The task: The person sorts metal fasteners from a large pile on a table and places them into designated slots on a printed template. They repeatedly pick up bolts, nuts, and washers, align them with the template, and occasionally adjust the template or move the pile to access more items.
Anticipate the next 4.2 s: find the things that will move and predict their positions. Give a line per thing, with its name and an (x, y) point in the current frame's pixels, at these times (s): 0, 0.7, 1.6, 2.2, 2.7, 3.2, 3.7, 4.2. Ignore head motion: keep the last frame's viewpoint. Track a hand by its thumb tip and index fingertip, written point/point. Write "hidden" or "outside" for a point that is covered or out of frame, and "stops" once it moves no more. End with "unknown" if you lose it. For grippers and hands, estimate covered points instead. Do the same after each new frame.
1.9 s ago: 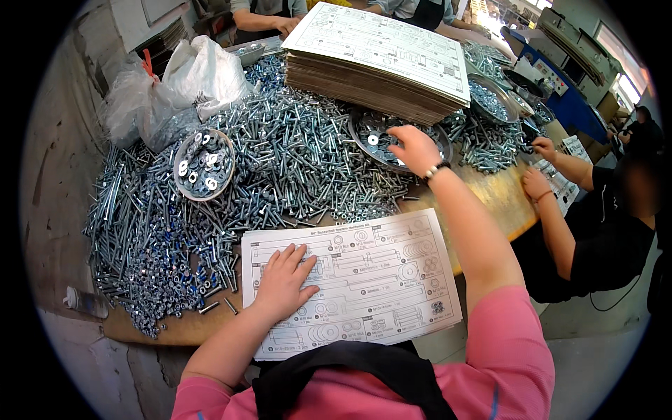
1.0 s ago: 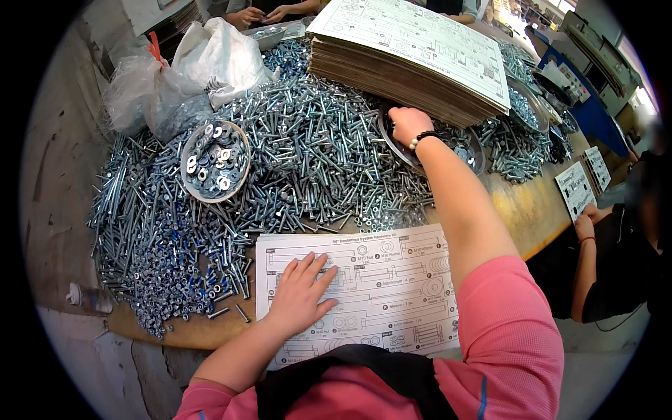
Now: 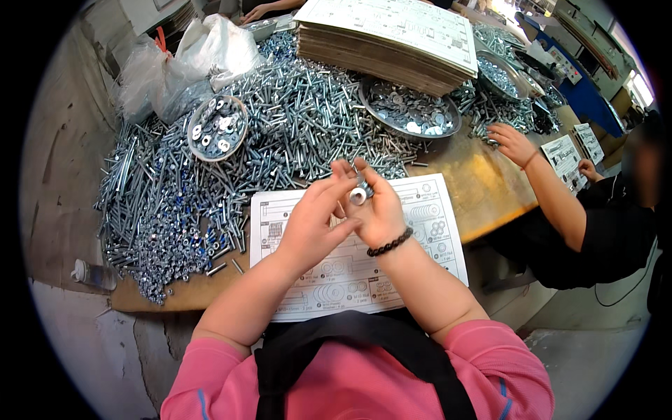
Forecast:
handful of washers: (360, 192) hidden (382, 271) (399, 262) (386, 265) (382, 288) (438, 241) hidden
small stack of washers: hidden hidden (402, 206) (418, 211) stops
left hand: (353, 226)/(354, 183) (349, 230)/(362, 203) (396, 217)/(405, 200) (388, 239)/(397, 218) (368, 268)/(388, 255) (422, 208)/(433, 194) (426, 221)/(435, 208) (327, 196)/(331, 184)
right hand: (366, 168)/(358, 162) (357, 219)/(340, 214) (375, 280)/(363, 262) (391, 273)/(378, 254) (380, 279)/(366, 256) (377, 301)/(359, 279) (440, 233)/(433, 221) (423, 93)/(426, 84)

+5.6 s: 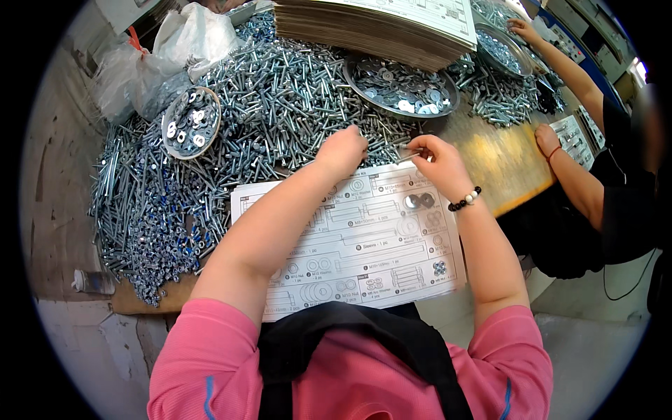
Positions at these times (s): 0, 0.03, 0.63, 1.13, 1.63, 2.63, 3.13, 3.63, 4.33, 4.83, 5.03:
printed template sheet: (349, 241) (349, 241) (349, 241) (349, 241) (349, 241) (349, 241) (349, 241) (349, 241) (349, 241) (349, 241) (359, 222)
bunch of medium bolts: (412, 155) (410, 163) (400, 252) (401, 269) (407, 271) hidden hidden hidden hidden hidden hidden
left hand: (364, 156)/(360, 150) (363, 154)/(359, 150) (391, 289)/(399, 275) (396, 281)/(400, 257) (404, 286)/(406, 266) (218, 260)/(208, 245) (202, 230)/(200, 219) (189, 223)/(189, 212) (179, 214)/(177, 204) (181, 216)/(181, 206) (209, 209)/(209, 200)
right hand: (412, 156)/(410, 147) (415, 164)/(412, 154) (413, 257)/(408, 248) (416, 285)/(417, 278) (453, 274)/(431, 247) (294, 249)/(288, 243) (219, 234)/(219, 233) (217, 242)/(220, 240) (226, 244)/(221, 241) (227, 242)/(227, 241) (237, 217)/(229, 216)

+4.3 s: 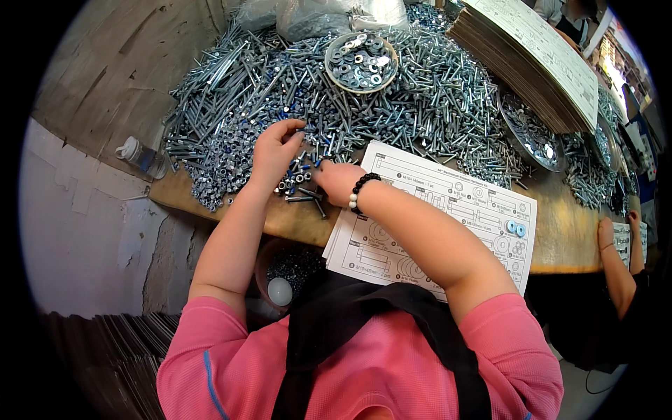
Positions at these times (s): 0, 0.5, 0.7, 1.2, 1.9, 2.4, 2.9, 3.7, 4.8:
printed template sheet: (437, 223) (437, 223) (456, 224) (469, 243) (458, 240) (434, 231) stops
bunch of blue-tipped short bolts: hidden hidden (362, 163) (508, 138) (561, 251) (505, 227) (421, 195) (425, 202) (428, 197)
left hand: (301, 135)/(303, 125) (306, 137)/(309, 128) (346, 145)/(351, 136) (413, 185)/(421, 181) (385, 188)/(391, 179) (369, 190)/(376, 185) (400, 201)/(412, 189) (418, 222)/(423, 193) (424, 209)/(432, 184)
right hand: (330, 186)/(323, 181) (333, 184)/(330, 184) (371, 166)/(362, 161) (505, 141)/(503, 130) (560, 250)/(558, 242) (517, 207)/(515, 197) (435, 202)/(434, 186) (438, 201)/(440, 192) (442, 212)/(436, 206)

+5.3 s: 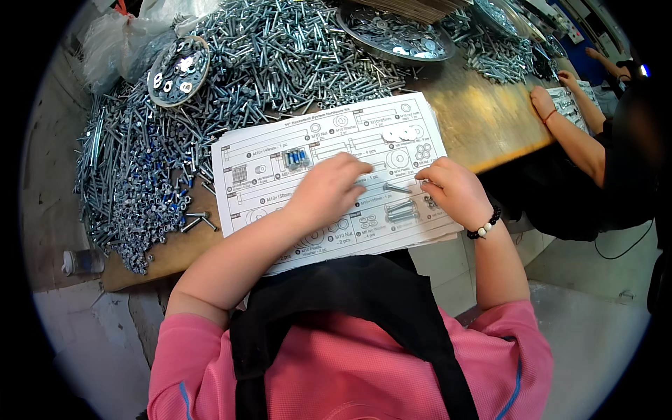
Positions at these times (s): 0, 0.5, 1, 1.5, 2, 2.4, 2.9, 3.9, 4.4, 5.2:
long steel bolt: hidden hidden hidden hidden hidden hidden hidden hidden (100, 161) (282, 138)
left hand: (360, 189)/(366, 167) (385, 224)/(391, 206) (385, 227)/(391, 206) (384, 167)/(387, 143) (393, 145)/(394, 130) (393, 144)/(397, 133) (308, 131)/(311, 111) (115, 198)/(111, 199) (107, 174)/(105, 172) (262, 150)/(266, 140)
right hand: (426, 184)/(421, 177) (413, 222)/(410, 201) (421, 221)/(422, 206) (429, 163)/(428, 149) (409, 140)/(407, 129) (410, 140)/(408, 131) (388, 127)/(391, 112) unknown

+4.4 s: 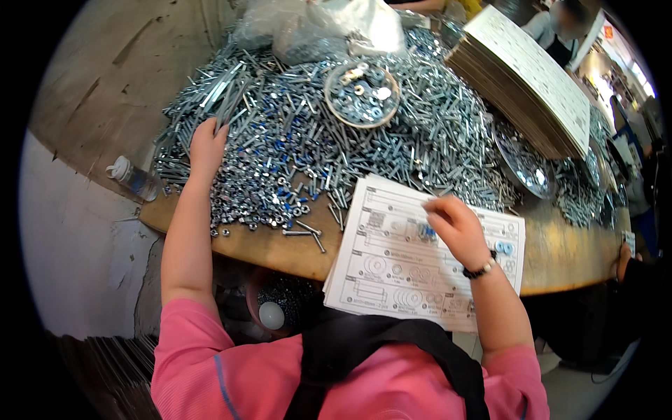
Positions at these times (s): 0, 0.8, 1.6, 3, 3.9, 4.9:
long steel bolt: (226, 110) (416, 206) (406, 205) stops
long steel bolt: hidden (479, 235) (475, 285) hidden (467, 285) (467, 285)
left hand: (226, 127)/(223, 124) (394, 206)/(401, 199) (421, 277)/(430, 265) (280, 246)/(282, 227) (279, 250)/(273, 232) (288, 241)/(286, 230)
right hand: (429, 218)/(427, 208) (477, 247)/(477, 238) (498, 278)/(499, 275) (314, 217)/(314, 215) (303, 241)/(298, 230) (452, 215)/(453, 207)

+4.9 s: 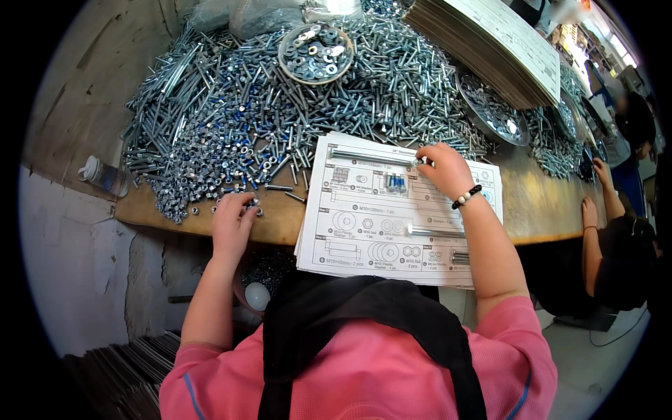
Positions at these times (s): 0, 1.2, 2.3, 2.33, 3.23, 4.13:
pair of hex nuts: (252, 206) (417, 251) stops
flat washer: hidden hidden (340, 52) (340, 52) (373, 57) (419, 164)
left hand: (254, 211)/(251, 199) (405, 255)/(412, 245) (320, 55)/(325, 46) (321, 56)/(326, 47) (325, 61)/(328, 60) (330, 59)/(326, 57)
right hand: (420, 166)/(420, 158) (487, 229)/(490, 215) (347, 54)/(342, 50) (346, 54)/(340, 49) (374, 54)/(373, 60) (416, 171)/(417, 160)

